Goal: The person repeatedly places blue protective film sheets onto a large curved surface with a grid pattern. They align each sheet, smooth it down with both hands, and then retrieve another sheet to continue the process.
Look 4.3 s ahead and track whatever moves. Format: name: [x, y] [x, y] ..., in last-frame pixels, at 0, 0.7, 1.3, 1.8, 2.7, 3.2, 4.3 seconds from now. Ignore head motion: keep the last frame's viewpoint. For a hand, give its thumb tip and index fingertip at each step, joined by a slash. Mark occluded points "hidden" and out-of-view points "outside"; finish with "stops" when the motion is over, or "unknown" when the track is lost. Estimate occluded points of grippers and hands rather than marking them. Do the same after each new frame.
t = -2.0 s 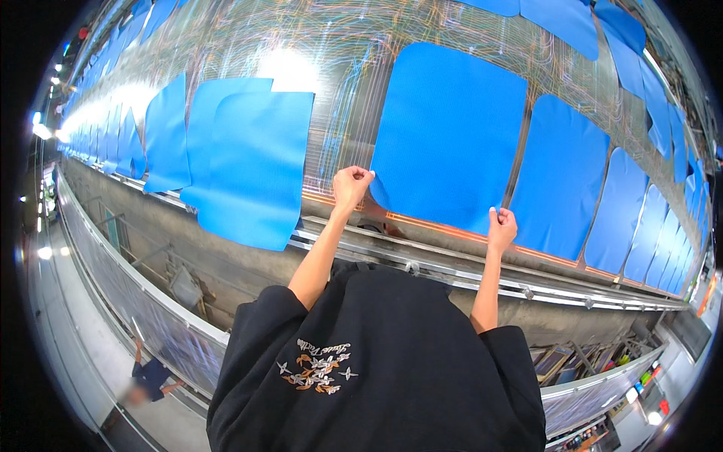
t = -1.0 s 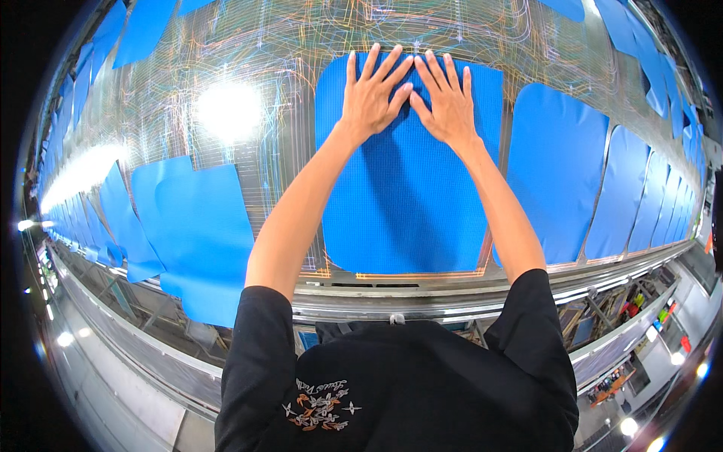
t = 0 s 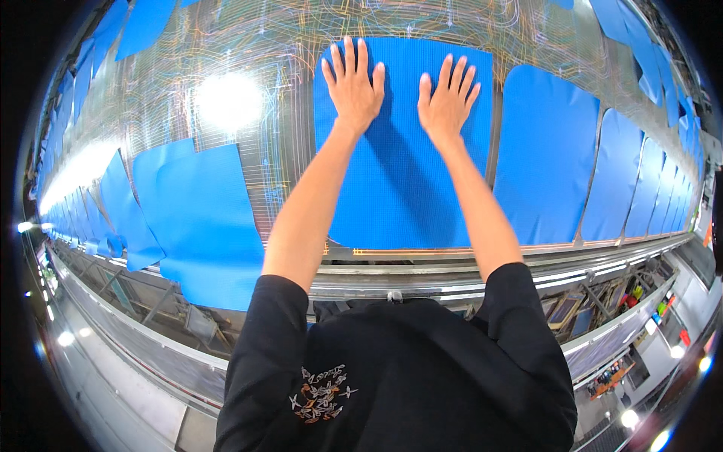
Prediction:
blue film sheet: [206, 224] [206, 224] [196, 215] [111, 429] [253, 450] [233, 436] [261, 406]
blue film sheet: [154, 164] [154, 164] [154, 164] [154, 164] [189, 200] [165, 190] [184, 204]
left hand: [382, 65]/[361, 40] [361, 264]/[353, 244] [232, 311]/[234, 298] [211, 301]/[217, 294] [184, 250]/[174, 246] [145, 246]/[146, 240] [183, 262]/[195, 265]
right hand: [426, 77]/[453, 57] [399, 252]/[410, 232] [267, 224]/[282, 227] unknown

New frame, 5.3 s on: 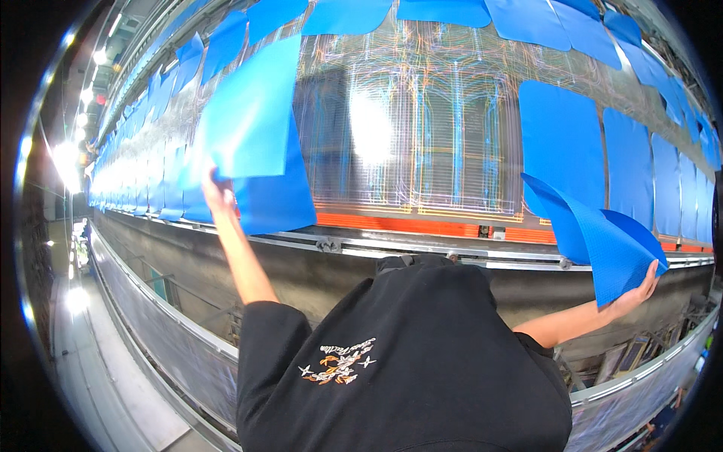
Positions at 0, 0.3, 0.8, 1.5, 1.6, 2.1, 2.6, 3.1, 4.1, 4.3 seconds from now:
blue film sheet: [599, 240] [593, 237] [522, 232] [457, 102] [461, 109] [449, 129] [450, 133] stops
blue film sheet: [251, 115] [282, 179] stops
left hand: [211, 164]/[210, 156] [256, 233]/[248, 239] [381, 166]/[423, 175] [335, 78]/[352, 85] [347, 100]/[359, 117] [388, 157]/[386, 161] [390, 160]/[388, 165] stops
right hand: [655, 269]/[654, 256] [648, 254]/[647, 246] [620, 263]/[629, 241] [554, 99]/[549, 105] [548, 114]/[542, 112] [508, 162]/[510, 165] stops

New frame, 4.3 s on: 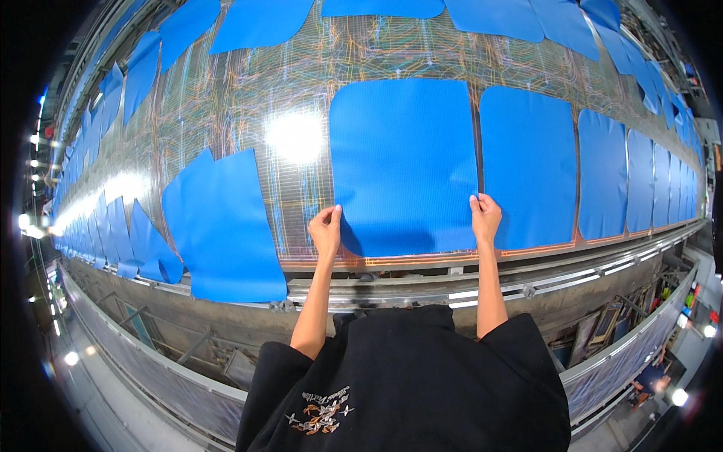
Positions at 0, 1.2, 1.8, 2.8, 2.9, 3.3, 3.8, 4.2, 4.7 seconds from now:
left hand: [338, 206]/[336, 209] [341, 219]/[338, 222] [339, 218]/[337, 223] [338, 218]/[336, 225] [338, 218]/[336, 225] [338, 219]/[336, 226] stops
right hand: [473, 196]/[475, 196] [472, 203]/[477, 207] [472, 204]/[475, 209] [470, 205]/[474, 210] [470, 205]/[474, 210] [470, 205]/[475, 211] [471, 204]/[474, 210] [476, 203]/[482, 208] [471, 142]/[481, 142]

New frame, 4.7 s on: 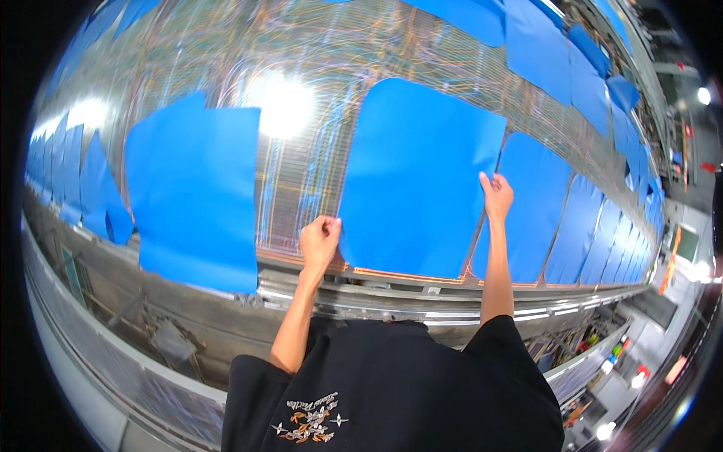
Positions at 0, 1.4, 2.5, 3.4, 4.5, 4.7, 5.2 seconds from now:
left hand: [339, 220]/[335, 223] [334, 223]/[330, 229] [338, 220]/[334, 227] [336, 220]/[329, 224] [417, 187]/[433, 162] [420, 112]/[425, 85] [400, 111]/[400, 85]
right hand: [483, 175]/[490, 177] [491, 141]/[494, 146] [494, 141]/[498, 145] [492, 141]/[498, 146] [489, 144]/[498, 148] [488, 143]/[498, 148] [370, 224]/[367, 188]

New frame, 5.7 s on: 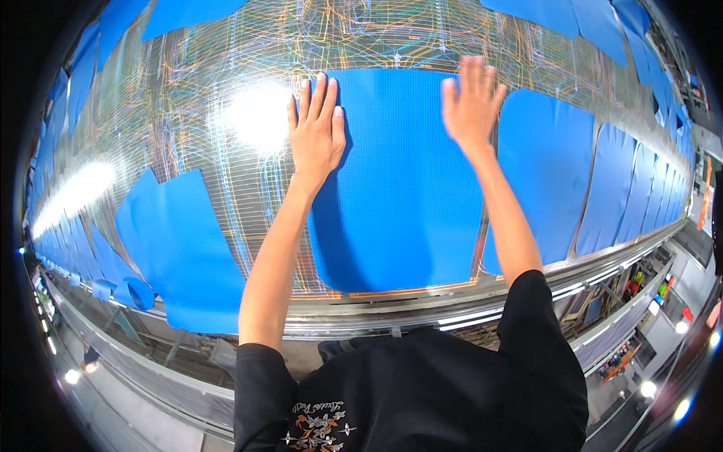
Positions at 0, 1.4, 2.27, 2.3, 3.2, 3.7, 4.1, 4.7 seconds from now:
left hand: [338, 108]/[335, 80] [412, 252]/[412, 217] [367, 226]/[351, 194] [367, 240]/[353, 208] [439, 310]/[452, 282] [398, 253]/[385, 220] [389, 307]/[382, 280] [263, 364]/[261, 349]
right hand: [441, 87]/[462, 61] [451, 268]/[480, 256] [458, 268]/[462, 268] [458, 268]/[460, 270] [505, 289]/[492, 305] [454, 297]/[451, 308] [368, 294]/[375, 296] [258, 282]/[269, 277]

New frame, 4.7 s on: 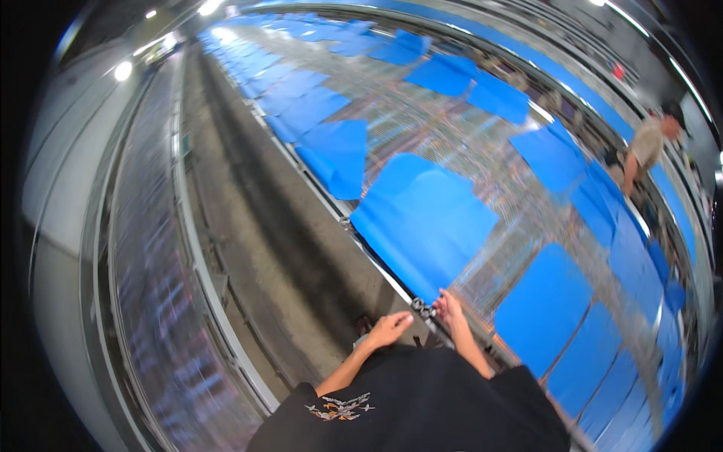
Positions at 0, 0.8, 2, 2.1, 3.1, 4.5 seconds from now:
blue film sheet: [427, 229] [513, 257] [531, 304] [531, 304] [503, 251] [494, 251]
blue film sheet: [401, 169] [418, 216] [391, 153] [390, 163] [379, 170] [379, 170]
left hand: [415, 319]/[413, 314] [381, 242]/[380, 256] [337, 143]/[335, 138] [336, 153]/[334, 147] [482, 181]/[483, 191] [444, 239]/[439, 239]
right hand: [444, 288]/[443, 295] [605, 361]/[605, 337] [564, 411]/[578, 400] [566, 410]/[580, 399] [561, 342]/[568, 340] [502, 312]/[501, 316]

